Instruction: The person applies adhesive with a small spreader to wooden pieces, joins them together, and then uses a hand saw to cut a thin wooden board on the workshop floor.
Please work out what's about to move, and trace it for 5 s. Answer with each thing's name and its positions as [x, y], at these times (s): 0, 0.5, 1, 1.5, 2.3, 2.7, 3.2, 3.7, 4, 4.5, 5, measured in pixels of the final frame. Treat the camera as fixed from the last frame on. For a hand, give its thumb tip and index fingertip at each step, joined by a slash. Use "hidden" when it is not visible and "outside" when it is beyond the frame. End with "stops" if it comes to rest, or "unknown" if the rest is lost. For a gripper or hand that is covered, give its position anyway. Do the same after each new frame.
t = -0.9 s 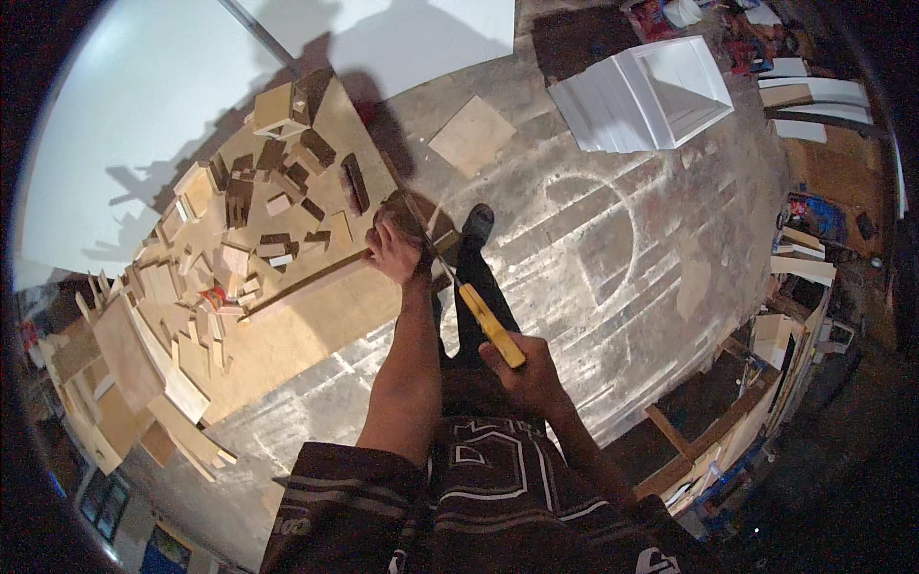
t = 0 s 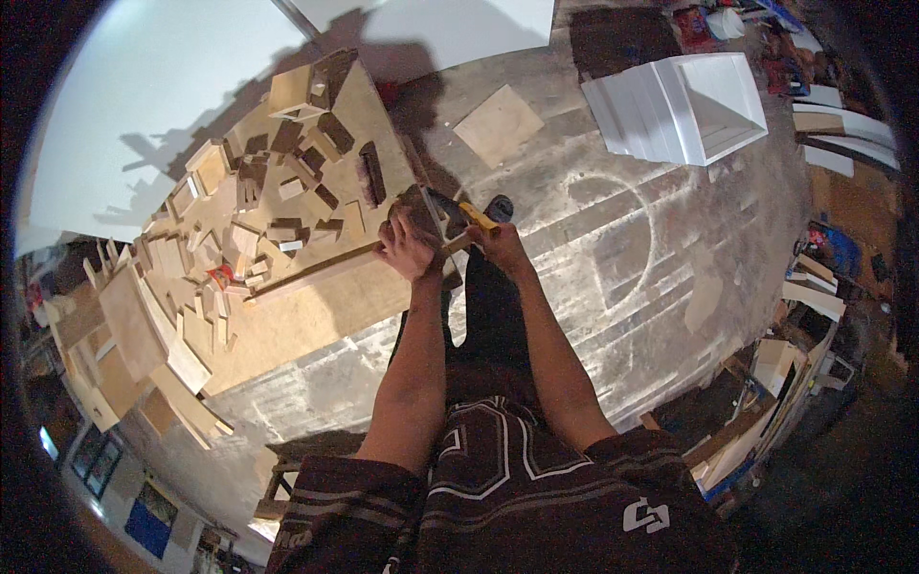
hand saw with yellow handle: [462, 212] [463, 217] [492, 217] [486, 218] [481, 246] [483, 230] [506, 238] [475, 249] [477, 254] [470, 258] [459, 254]
small wooden strip piece: [457, 244] [456, 248] [512, 244] [501, 251] [475, 272] [476, 250] [431, 222] [436, 226] [444, 235] hidden hidden
left hand: [418, 229]/[400, 207] [419, 230]/[402, 208] [412, 227]/[397, 212] [413, 239]/[401, 226] [408, 239]/[404, 220] [481, 262]/[476, 245] [439, 242]/[439, 224] [437, 244]/[435, 230] stops
right hand: [466, 231]/[470, 232] [466, 238]/[467, 238] [520, 234]/[512, 241] [520, 249]/[510, 239] [485, 287]/[497, 270] [497, 258]/[490, 253] [514, 276]/[508, 286] [491, 297]/[489, 304] [492, 303]/[492, 311] [488, 310]/[488, 318] [477, 306]/[482, 316]

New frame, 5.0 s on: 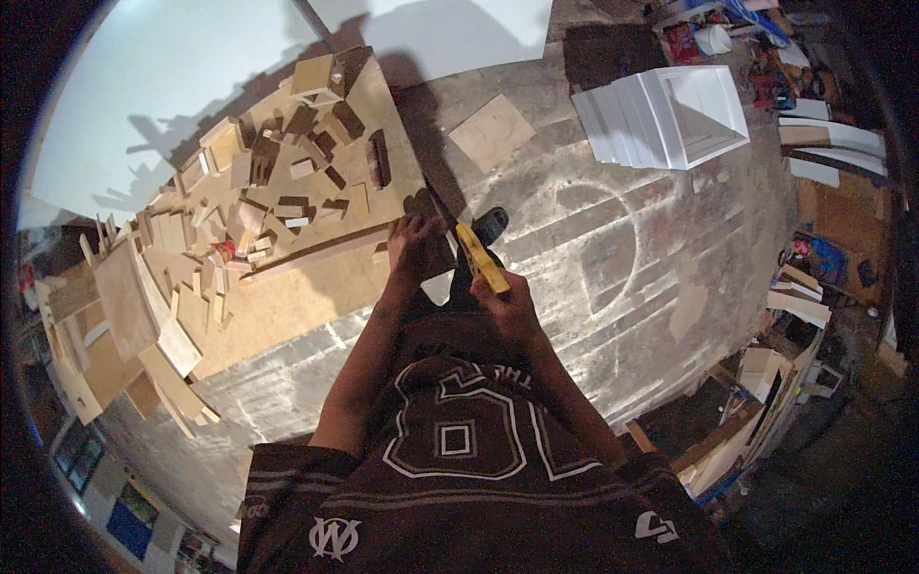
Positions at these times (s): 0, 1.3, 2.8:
hand saw with yellow handle: [459, 230] [499, 220] [519, 268]
small wooden strip piece: hidden [440, 218] [388, 295]
left hand: [434, 233]/[437, 219] [438, 228]/[434, 215] [385, 301]/[389, 297]
right hand: [475, 277]/[479, 290] [498, 246]/[499, 257] [507, 279]/[503, 290]

